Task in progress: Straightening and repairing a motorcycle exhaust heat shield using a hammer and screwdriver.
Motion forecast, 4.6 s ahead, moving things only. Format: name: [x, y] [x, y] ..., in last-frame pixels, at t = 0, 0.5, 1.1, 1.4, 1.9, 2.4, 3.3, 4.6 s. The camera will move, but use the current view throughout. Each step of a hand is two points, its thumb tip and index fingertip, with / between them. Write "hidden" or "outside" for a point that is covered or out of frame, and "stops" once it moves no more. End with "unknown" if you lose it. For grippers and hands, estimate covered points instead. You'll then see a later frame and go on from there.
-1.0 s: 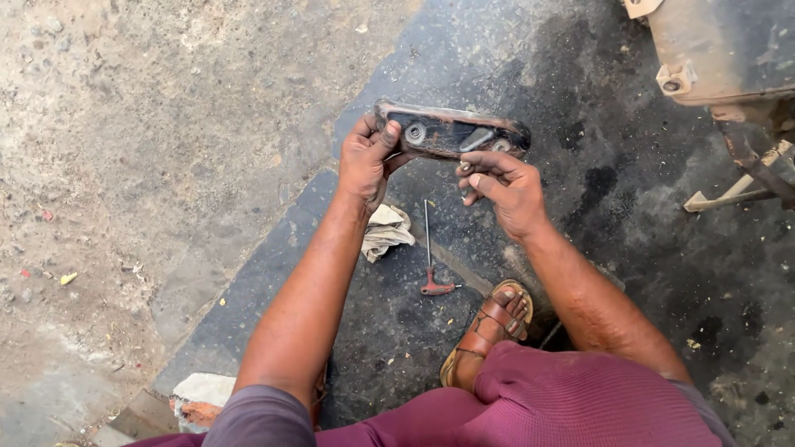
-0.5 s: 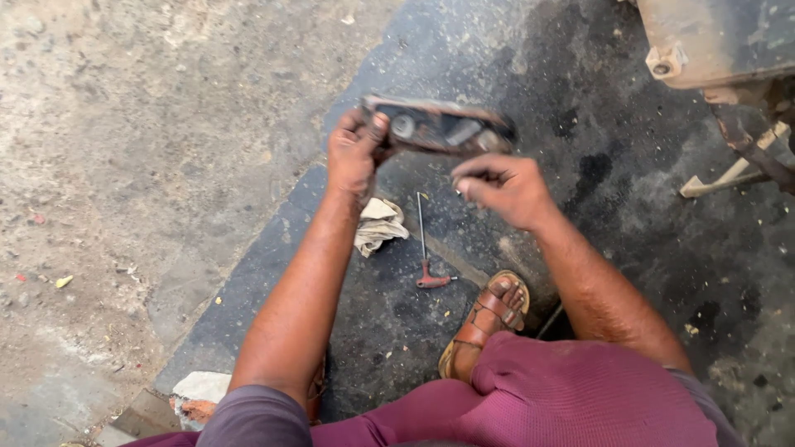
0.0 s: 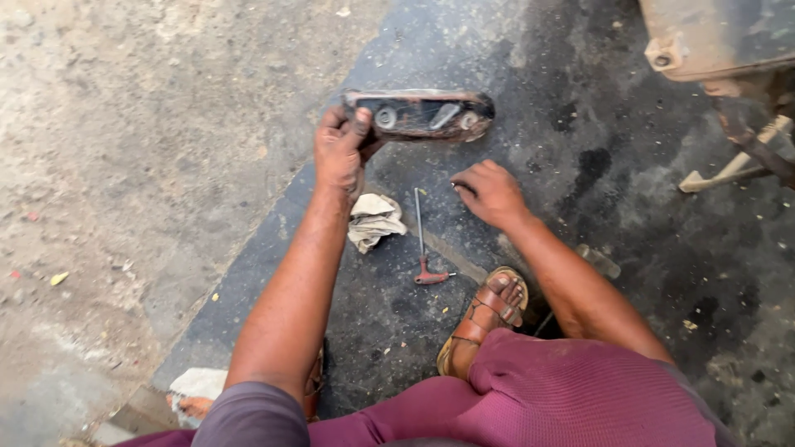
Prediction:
black rusty exhaust heat shield: [419, 115] [454, 136] [467, 139] [488, 134] [590, 60] [600, 21] outside outside
small metal bolt: [438, 151] [428, 150] hidden hidden hidden outside outside outside
left hand: [362, 110]/[360, 110] [408, 140]/[406, 133] [452, 157]/[442, 137] [453, 140]/[439, 108] [540, 11]/outside outside outside outside
right hand: [460, 190]/[455, 178] [440, 151]/[441, 138] [462, 163]/[473, 126] [550, 158]/[558, 129] [618, 156]/[648, 138] [637, 130]/[665, 122] [704, 86]/[758, 90] [680, 87]/[723, 86]

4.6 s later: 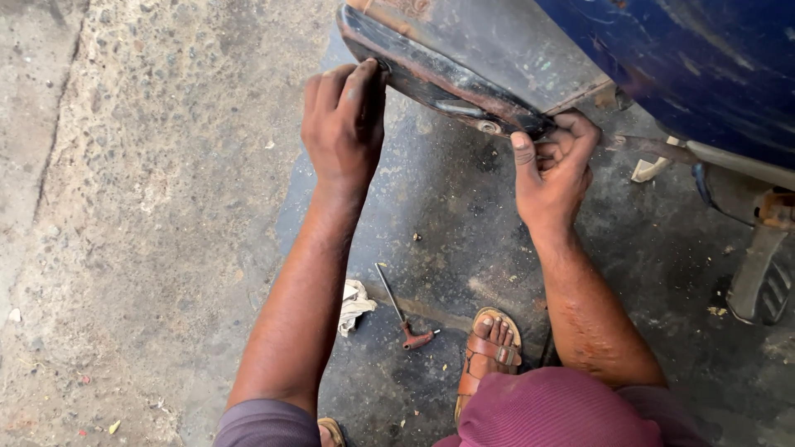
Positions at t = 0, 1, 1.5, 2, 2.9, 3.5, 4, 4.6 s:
black rusty exhaust heat shield: [445, 79] [484, 95] [488, 93] [481, 90] [472, 90] [474, 83] stops
small metal bolt: [416, 236] [469, 205] [511, 181] [494, 141] [479, 122] [478, 121] [483, 120] [486, 121]
left hand: [382, 78]/[368, 59] [443, 101]/[430, 88] [450, 94]/[438, 88] [450, 90]/[459, 100] [442, 92]/[451, 100] [444, 91]/[438, 86] stops
right hand: [520, 136]/[562, 120] [422, 244]/[420, 224] [510, 180]/[507, 168] [497, 146]/[498, 132] [481, 131]/[485, 122] [476, 127]/[489, 123] [480, 124]/[492, 128] [478, 123]/[494, 128]

